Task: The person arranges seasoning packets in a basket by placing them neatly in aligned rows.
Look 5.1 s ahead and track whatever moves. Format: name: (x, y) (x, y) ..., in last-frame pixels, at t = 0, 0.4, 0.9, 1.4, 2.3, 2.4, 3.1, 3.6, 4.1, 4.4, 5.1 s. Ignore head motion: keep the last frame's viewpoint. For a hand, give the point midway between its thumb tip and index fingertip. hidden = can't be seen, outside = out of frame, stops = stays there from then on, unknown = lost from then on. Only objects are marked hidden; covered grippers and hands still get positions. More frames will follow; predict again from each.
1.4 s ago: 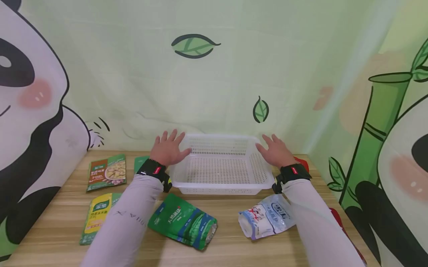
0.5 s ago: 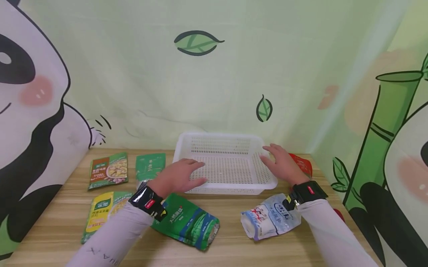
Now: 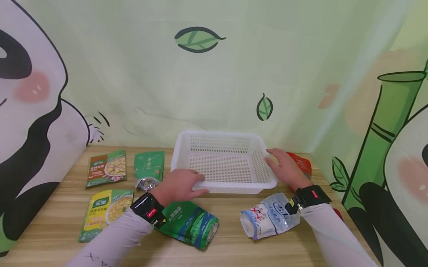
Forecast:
red dried chili pouch: (303, 167) (303, 167) (294, 170) (298, 168) (298, 168) (298, 168) (300, 170) (297, 168) (292, 163) (291, 161) (277, 165)
right hand: (260, 153) (264, 152) (283, 161) (290, 174) (289, 176) (289, 177) (292, 177) (291, 174) (286, 169) (284, 168) (273, 173)

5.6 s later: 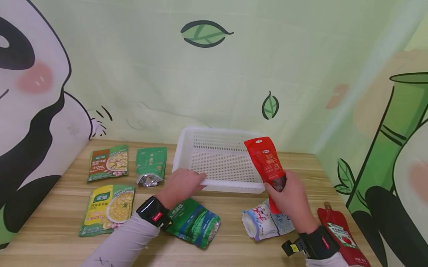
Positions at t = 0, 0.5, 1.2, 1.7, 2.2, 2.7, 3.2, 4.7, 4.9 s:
red dried chili pouch: (270, 170) (257, 172) (244, 174) (238, 174) (232, 174) (231, 174) (231, 174) (237, 201) (239, 203)
left hand: (201, 180) (203, 181) (229, 187) (236, 176) (237, 170) (236, 172) (235, 172) (241, 194) (242, 196)
right hand: (266, 177) (257, 179) (244, 180) (240, 181) (234, 183) (233, 184) (232, 184) (237, 181) (236, 182)

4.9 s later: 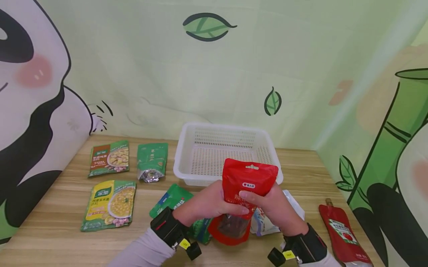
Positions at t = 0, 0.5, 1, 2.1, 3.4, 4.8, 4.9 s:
red dried chili pouch: (241, 200) (241, 200) (241, 200) (269, 179) (270, 146) (262, 141) (262, 141)
left hand: (244, 193) (245, 193) (244, 194) (219, 174) (205, 177) stops
right hand: (238, 178) (236, 180) (237, 180) (264, 160) (268, 130) (258, 132) (257, 132)

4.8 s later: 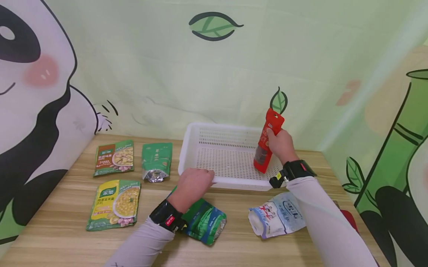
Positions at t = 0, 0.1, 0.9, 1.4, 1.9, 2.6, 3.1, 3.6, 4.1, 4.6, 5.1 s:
right hand: (263, 132) (262, 132) (261, 138) (258, 140) (260, 144) (259, 145) (269, 149) (264, 168) (255, 203) (260, 212) (260, 211)

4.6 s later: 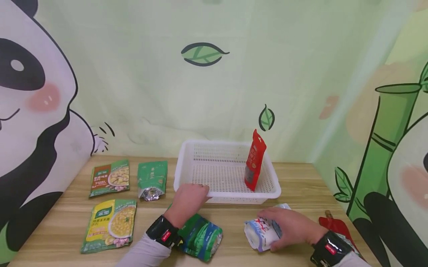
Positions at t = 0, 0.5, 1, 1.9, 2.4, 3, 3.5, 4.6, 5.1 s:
white and blue salt pouch: (269, 229) (269, 228) (272, 227) (261, 216) (261, 214) (260, 207) (250, 189) (252, 192) (256, 188)
left hand: (206, 191) (205, 191) (207, 192) (234, 204) (239, 211) (236, 207) (227, 196) (229, 201) (233, 200)
right hand: (256, 224) (255, 223) (258, 224) (246, 215) (242, 214) (241, 206) (243, 202) (242, 183) (247, 179)

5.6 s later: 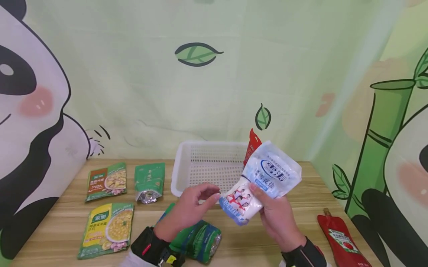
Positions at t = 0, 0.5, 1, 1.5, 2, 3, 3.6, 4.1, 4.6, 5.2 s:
white and blue salt pouch: (259, 184) (258, 182) (257, 178) (261, 176) (250, 162) (229, 150) (230, 156) (230, 160) (230, 164) (229, 166)
left hand: (219, 190) (207, 196) (205, 194) (200, 192) stops
right hand: (251, 175) (251, 172) (250, 170) (254, 167) (245, 157) (227, 148) (229, 152) (228, 157) (228, 161) (228, 166)

